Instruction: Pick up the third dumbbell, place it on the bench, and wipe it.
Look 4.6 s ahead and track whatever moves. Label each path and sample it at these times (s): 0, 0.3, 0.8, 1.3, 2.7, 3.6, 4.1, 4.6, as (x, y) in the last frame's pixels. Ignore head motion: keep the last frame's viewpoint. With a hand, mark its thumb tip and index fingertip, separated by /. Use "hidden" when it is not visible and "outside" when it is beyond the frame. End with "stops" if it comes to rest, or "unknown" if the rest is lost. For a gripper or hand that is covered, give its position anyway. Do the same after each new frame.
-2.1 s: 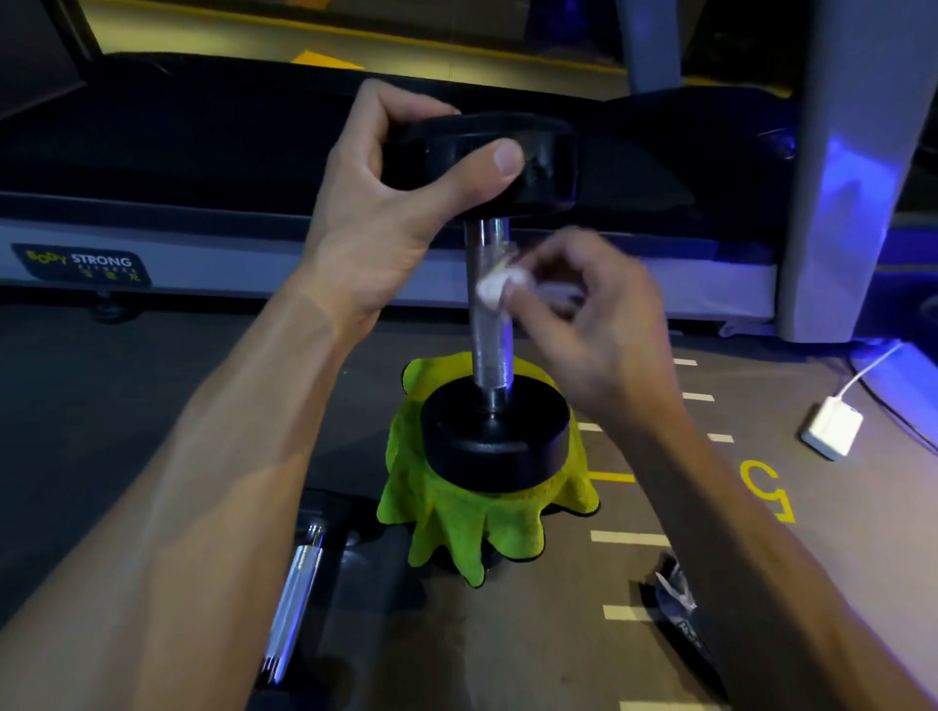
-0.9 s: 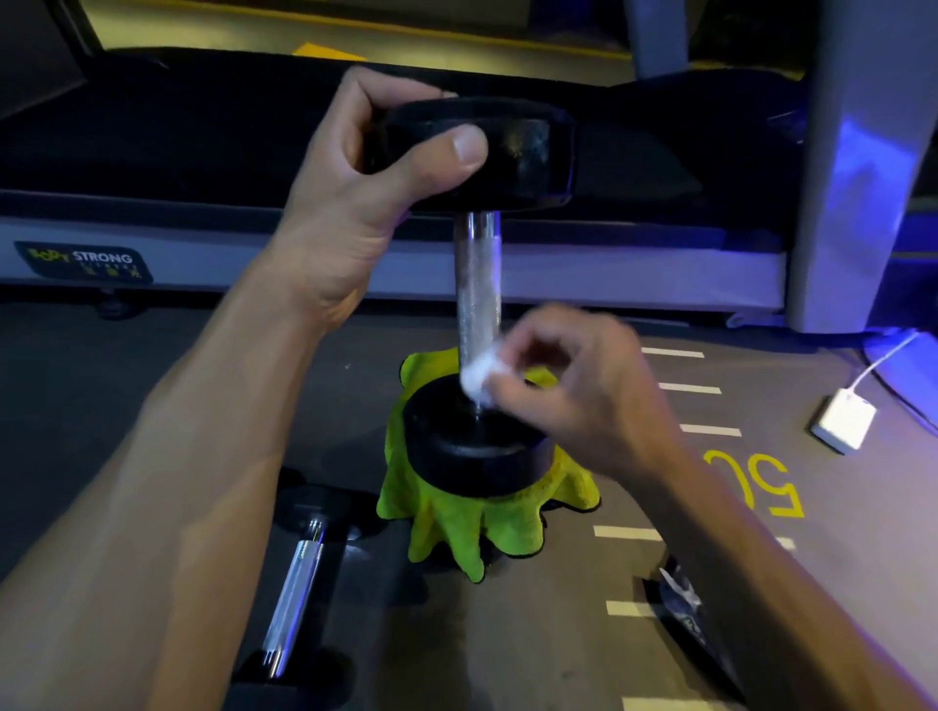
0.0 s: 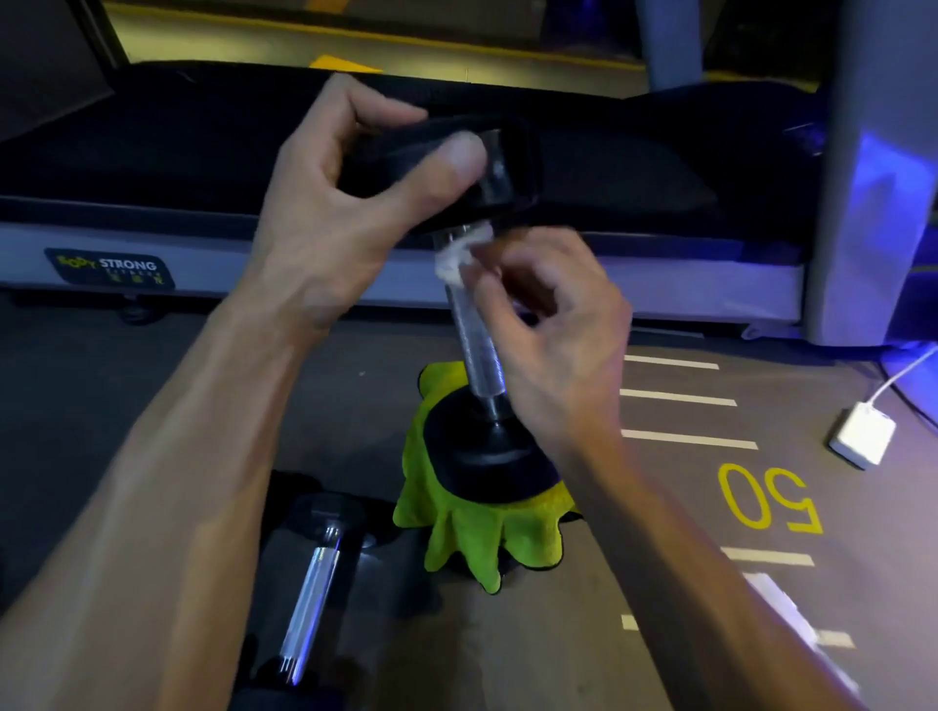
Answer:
black dumbbell with thick heads and straight chrome handle: (473, 320) (473, 327) (463, 327) (471, 332) (511, 330) stops
white wet wipe: (460, 257) (456, 267) (485, 337) (505, 407) (553, 349) (561, 349) (563, 373) (522, 415)
left hand: (466, 148)/(423, 137) (469, 170)/(425, 139) (460, 181)/(421, 144) (462, 183)/(429, 139) (553, 181)/(506, 138) (564, 188)/(511, 144) stops
right hand: (477, 271)/(474, 265) (473, 265)/(476, 265) (495, 348)/(493, 342) (516, 404)/(512, 408) (538, 348)/(539, 342) (585, 357)/(547, 362) (542, 385)/(522, 354) (592, 396)/(515, 353)

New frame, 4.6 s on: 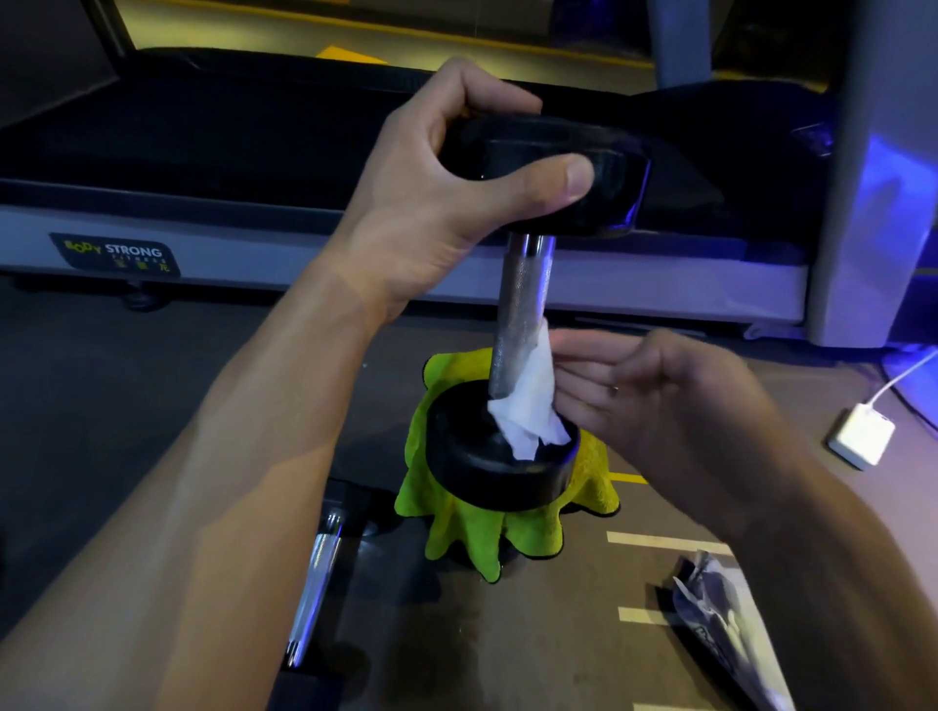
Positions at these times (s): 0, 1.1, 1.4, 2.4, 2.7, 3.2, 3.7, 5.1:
white wet wipe: (529, 403) (495, 395) (494, 386) (504, 333) (496, 349) (503, 292) (498, 306) (510, 377)
left hand: (572, 180)/(523, 132) (573, 171)/(517, 134) (581, 176)/(523, 135) (581, 181)/(525, 134) (592, 177)/(533, 132) (593, 182)/(537, 133) (592, 194)/(538, 138) (613, 174)/(541, 135)
right hand: (599, 385)/(523, 342) (498, 407)/(482, 379) (489, 397)/(497, 368) (479, 345)/(489, 276) (535, 298)/(495, 311) (556, 249)/(523, 263) (540, 253)/(508, 238) (486, 354)/(517, 359)

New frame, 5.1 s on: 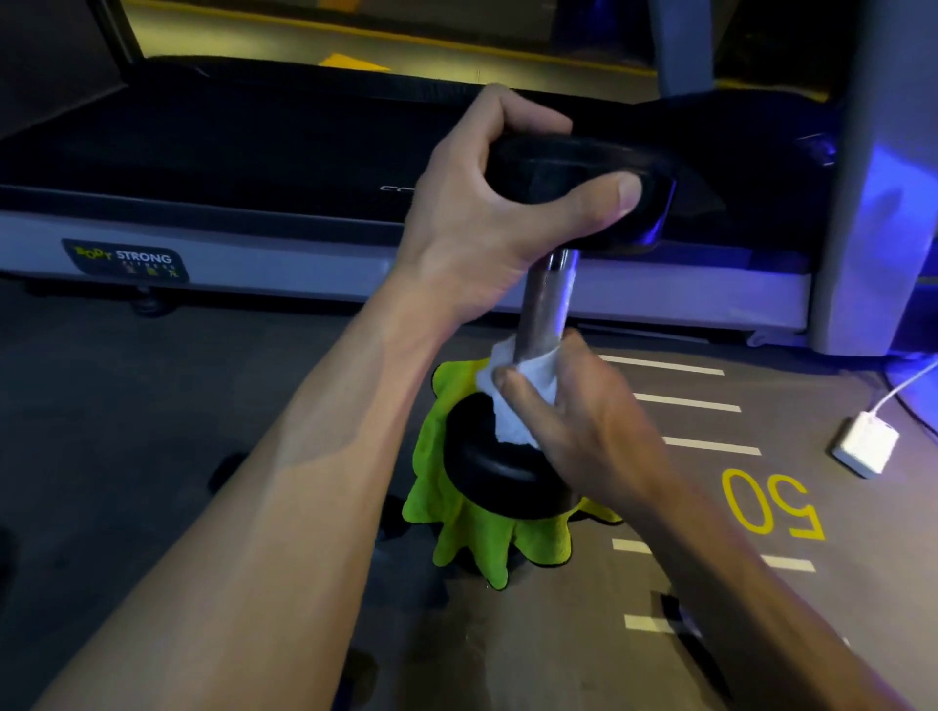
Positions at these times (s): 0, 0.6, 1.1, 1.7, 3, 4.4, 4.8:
black dumbbell with thick heads and straight chrome handle: (541, 327) (531, 319) (536, 326) (538, 333) (535, 329) (506, 316) (255, 439)
white wet wipe: (522, 387) (517, 399) (527, 302) (548, 408) (513, 333) (544, 430) (408, 575)
left hand: (628, 193)/(556, 153) (595, 176)/(528, 144) (606, 194)/(539, 154) (612, 197)/(544, 157) (603, 187)/(532, 151) (505, 305)/(516, 326) (251, 406)/(272, 427)
right hand: (499, 364)/(529, 369) (487, 379)/(505, 371) (572, 244)/(513, 312) (535, 415)/(514, 404) (538, 302)/(519, 322) (561, 425)/(513, 419) (426, 554)/(415, 563)

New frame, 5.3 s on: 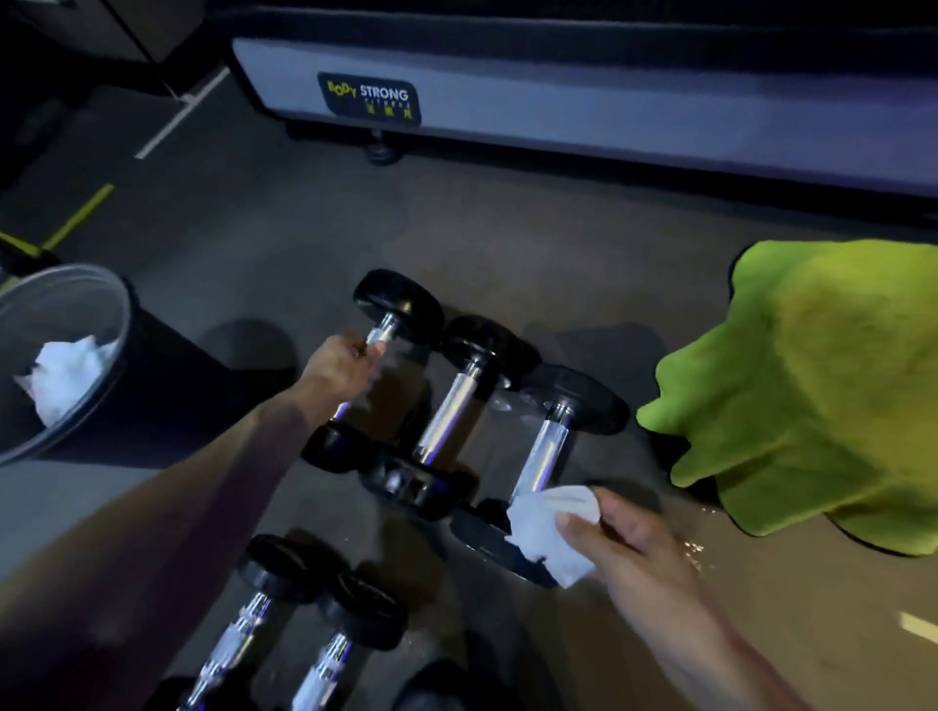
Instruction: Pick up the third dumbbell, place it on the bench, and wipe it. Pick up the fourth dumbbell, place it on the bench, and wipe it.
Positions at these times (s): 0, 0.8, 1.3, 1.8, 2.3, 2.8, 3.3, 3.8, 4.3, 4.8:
black dumbbell with thick heads and straight chrome handle: (365, 367) (368, 385) stops
small black dumbbell with contoured chrome handle: (322, 677) (322, 677) (311, 708) (728, 566) outside outside outside outside outside outside
white wet wipe: (553, 531) (558, 684) outside (910, 664) outside outside outside outside outside outside
left hand: (378, 337)/(372, 368) (333, 678)/(277, 705) (359, 642)/(328, 685) (804, 496)/(762, 441) outside outside outside outside outside unknown
right hand: (556, 514)/(543, 493) (570, 672)/(572, 681) outside (925, 687)/(926, 629) outside outside outside outside outside outside

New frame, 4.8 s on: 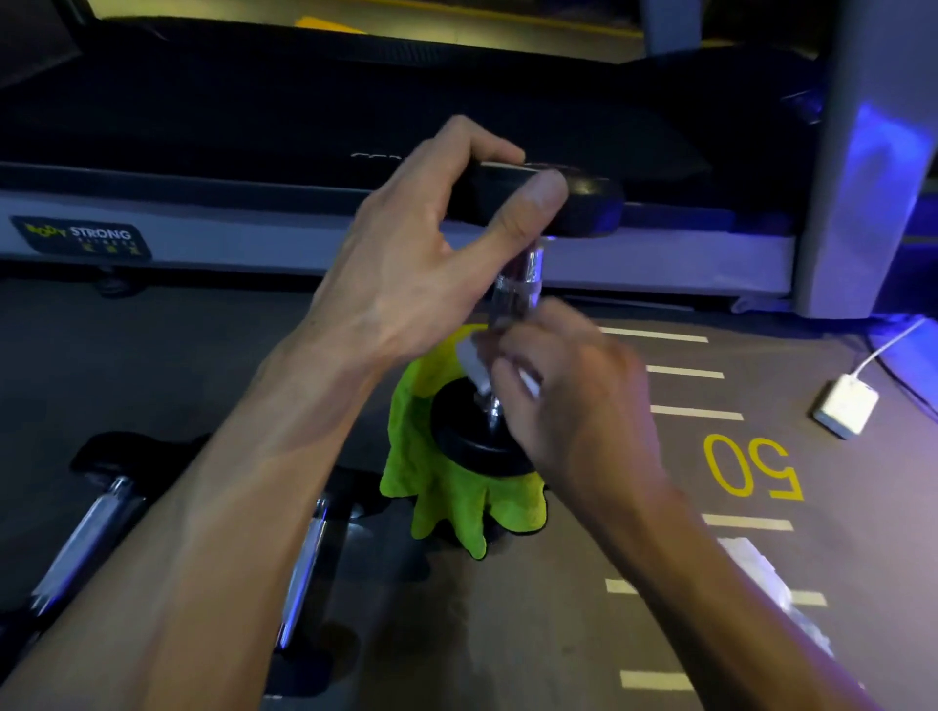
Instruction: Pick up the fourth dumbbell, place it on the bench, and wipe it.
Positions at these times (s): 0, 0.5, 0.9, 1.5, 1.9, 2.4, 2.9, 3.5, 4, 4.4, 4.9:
small black dumbbell with contoured chrome handle: (510, 320) (509, 314) (521, 312) (521, 306) (524, 307) (522, 307) (534, 312) (492, 319) (498, 325) (506, 317) (516, 312)
white wet wipe: (487, 364) (501, 295) (548, 260) (537, 246) (543, 259) (498, 354) (460, 389) (505, 406) (479, 345) (504, 285) (493, 355)
left hand: (549, 175)/(522, 167) (522, 160)/(522, 165) (547, 154)/(543, 163) (549, 138)/(538, 163) (560, 144)/(546, 166) (546, 145)/(536, 164) (580, 166)/(553, 173) (491, 172)/(496, 166) (502, 176)/(530, 163) (534, 160)/(552, 155) (540, 153)/(560, 152)
right hand: (498, 346)/(492, 359) (525, 294)/(517, 274) (558, 256)/(571, 250) (550, 250)/(566, 236) (557, 253)/(569, 250) (510, 353)/(523, 361) (486, 429)/(483, 417) (518, 407)/(514, 420) (502, 327)/(500, 336) (532, 303)/(522, 294) (513, 373)/(506, 374)

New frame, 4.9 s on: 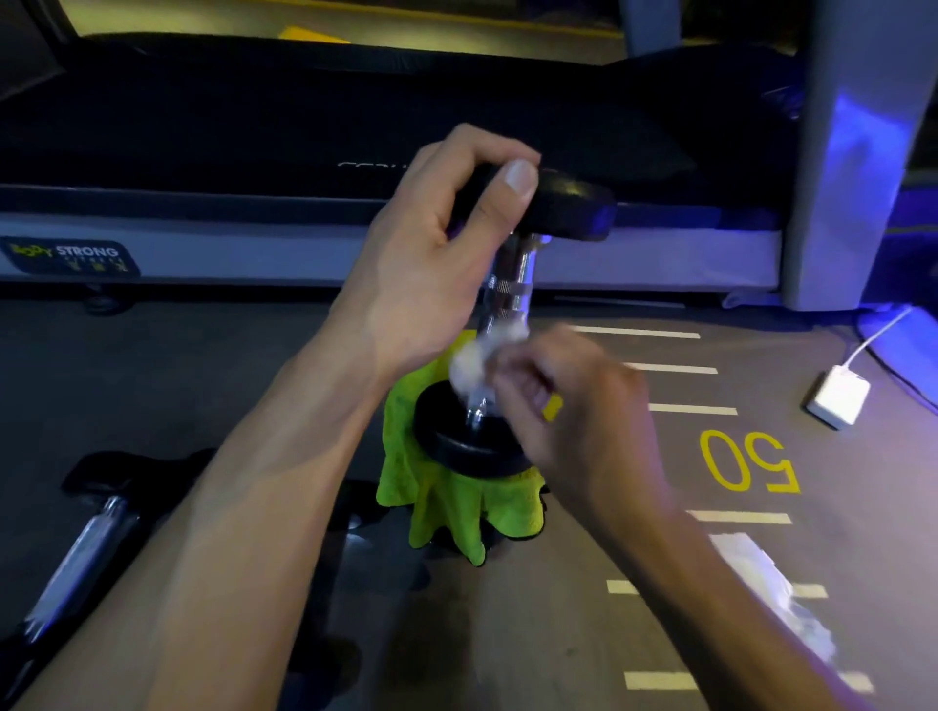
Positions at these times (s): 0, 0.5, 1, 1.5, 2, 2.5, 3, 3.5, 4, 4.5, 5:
small black dumbbell with contoured chrome handle: (501, 320) (514, 323) (491, 327) (487, 324) (487, 320) (480, 316) (475, 319) (482, 326) (486, 325) (488, 333) (477, 328)
white wet wipe: (482, 362) (472, 407) (465, 370) (478, 276) (486, 253) (484, 283) (483, 310) (474, 377) (481, 393) (443, 430) (469, 388)
left hand: (519, 161)/(538, 159) (552, 169)/(566, 167) (504, 171)/(510, 163) (497, 164)/(502, 174) (498, 152)/(501, 166) (500, 152)/(497, 169) (479, 150)/(477, 173) (483, 164)/(485, 174) (507, 169)/(495, 171) (530, 168)/(491, 167) (495, 173)/(463, 173)
right hand: (503, 379)/(496, 380) (473, 405)/(479, 413) (467, 373)/(488, 383) (499, 284)/(512, 289) (508, 257)/(511, 271) (497, 242)/(503, 252) (483, 340)/(506, 340) (474, 390)/(500, 395) (483, 410)/(506, 425) (447, 424)/(467, 457) (467, 376)/(486, 395)

